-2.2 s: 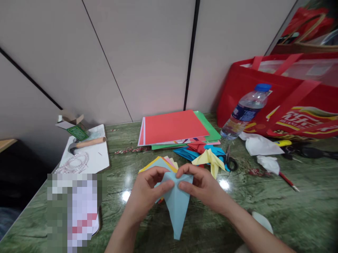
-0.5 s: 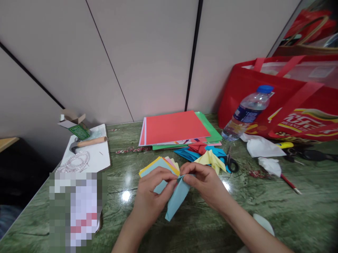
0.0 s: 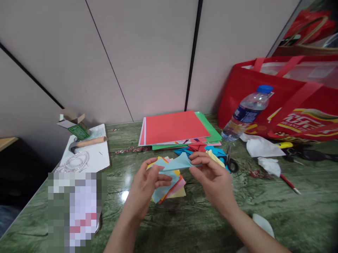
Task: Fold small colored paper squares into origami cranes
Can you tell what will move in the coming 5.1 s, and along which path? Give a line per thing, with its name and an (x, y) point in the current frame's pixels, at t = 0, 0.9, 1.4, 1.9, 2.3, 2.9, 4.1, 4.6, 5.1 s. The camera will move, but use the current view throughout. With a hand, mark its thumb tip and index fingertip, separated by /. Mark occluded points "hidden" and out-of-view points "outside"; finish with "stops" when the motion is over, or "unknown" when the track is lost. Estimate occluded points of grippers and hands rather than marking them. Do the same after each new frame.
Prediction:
light blue origami crane: (178, 164) (170, 172) (172, 173) (170, 173) (174, 183) (177, 187) (164, 166) (169, 168) (170, 169)
left hand: (158, 162)/(160, 160) (172, 176)/(168, 171) (173, 176)/(169, 171) (174, 176)/(171, 160) (182, 185)/(181, 178) (181, 181)/(181, 189) (169, 171)/(161, 159) (170, 173)/(167, 164) (176, 175)/(174, 175)
right hand: (190, 167)/(192, 166) (180, 178)/(180, 168) (180, 177)/(177, 168) (178, 184)/(175, 171) (184, 176)/(177, 172) (184, 176)/(181, 176) unknown

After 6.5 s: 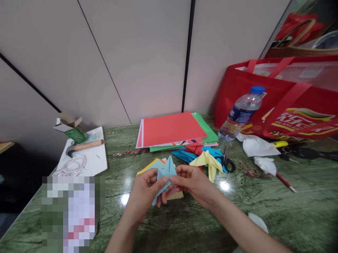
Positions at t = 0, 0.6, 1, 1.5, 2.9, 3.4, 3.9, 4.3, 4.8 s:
light blue origami crane: (167, 171) (168, 174) (171, 179) (172, 179) (169, 168) (170, 166) (197, 149) (194, 152) (194, 152)
light blue paper square: (156, 167) (156, 167) (156, 167) (156, 167) (156, 167) (156, 167) (156, 167) (156, 167) (160, 177)
left hand: (172, 177)/(171, 177) (173, 182)/(170, 186) (176, 187)/(173, 192) (173, 188)/(168, 197) (174, 181)/(175, 177) (165, 174)/(163, 176) (166, 197)/(161, 169) (164, 198)/(162, 178) (161, 188)/(165, 185)
right hand: (170, 179)/(171, 177) (169, 181)/(171, 179) (166, 185)/(167, 185) (167, 185)/(167, 181) (173, 169)/(174, 170) (174, 173)/(169, 169) (185, 160)/(191, 147) (172, 174)/(173, 161) (169, 180)/(166, 172)

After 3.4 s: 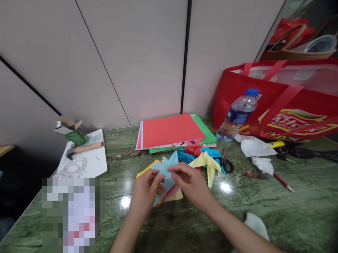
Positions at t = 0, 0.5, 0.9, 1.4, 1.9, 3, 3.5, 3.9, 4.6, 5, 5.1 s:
light blue origami crane: (169, 167) (195, 150) (192, 153) stops
light blue paper square: (164, 186) (164, 186) (164, 186) (160, 177) (159, 176) (166, 172) (165, 171) (164, 172) (166, 174) stops
left hand: (164, 175)/(162, 177) (166, 198)/(161, 171) (164, 199)/(162, 179) (161, 189)/(165, 186) (162, 188)/(164, 192) (174, 187)/(143, 150) (159, 170)/(146, 153) (161, 172)/(154, 158) (159, 170)/(156, 163) stops
right hand: (173, 174)/(169, 170) (184, 161)/(190, 148) (171, 175)/(172, 162) (168, 181)/(165, 173) (169, 179)/(166, 173) (171, 184)/(170, 168) (167, 180)/(171, 178) (171, 172)/(177, 162) stops

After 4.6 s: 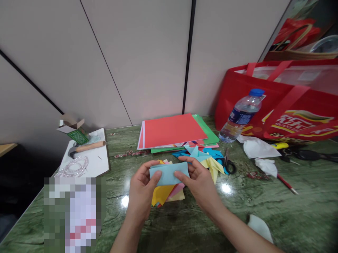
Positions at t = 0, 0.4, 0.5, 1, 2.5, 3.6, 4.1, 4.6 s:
left hand: (161, 170)/(158, 163) (162, 171)/(158, 164) (162, 171)/(158, 164) (164, 173)/(161, 167) (164, 172)/(161, 169) (164, 173)/(163, 168) (165, 174)/(164, 170) (164, 174)/(165, 171)

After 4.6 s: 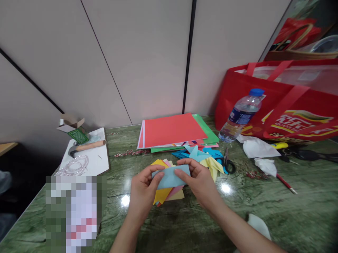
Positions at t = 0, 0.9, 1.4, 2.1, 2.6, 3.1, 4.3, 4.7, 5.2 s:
left hand: (164, 173)/(164, 170) (160, 173)/(161, 170) (160, 174)/(162, 171) (162, 175)/(165, 172) (167, 175)/(161, 164) (168, 176)/(166, 177) (156, 167)/(156, 174) (182, 182)/(180, 183) (185, 183)/(182, 186)
right hand: (175, 170)/(178, 165) (177, 167)/(177, 165) (177, 168)/(178, 165) (173, 173)/(173, 170) (176, 170)/(176, 172) stops

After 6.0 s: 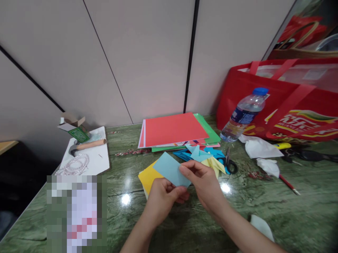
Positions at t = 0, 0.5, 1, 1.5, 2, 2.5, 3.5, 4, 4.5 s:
light blue paper square: (172, 171) (173, 169) (171, 171) (172, 171) (169, 184) (170, 178) (170, 172) (164, 167) (160, 164)
left hand: (190, 188)/(191, 194) (180, 179)/(176, 187) (173, 176)/(171, 184) (166, 171)/(167, 178) (165, 175)/(165, 177) (163, 172)/(164, 172) (171, 178)/(166, 178) (165, 173)/(160, 172) (162, 170)/(157, 170)
right hand: (180, 167)/(181, 170) (181, 167)/(182, 169) (180, 167)/(181, 170) (179, 168)/(180, 170) (172, 178)/(173, 181) (170, 185)/(174, 168) (173, 180)/(176, 172) (176, 173)/(181, 167) (178, 169)/(184, 165)

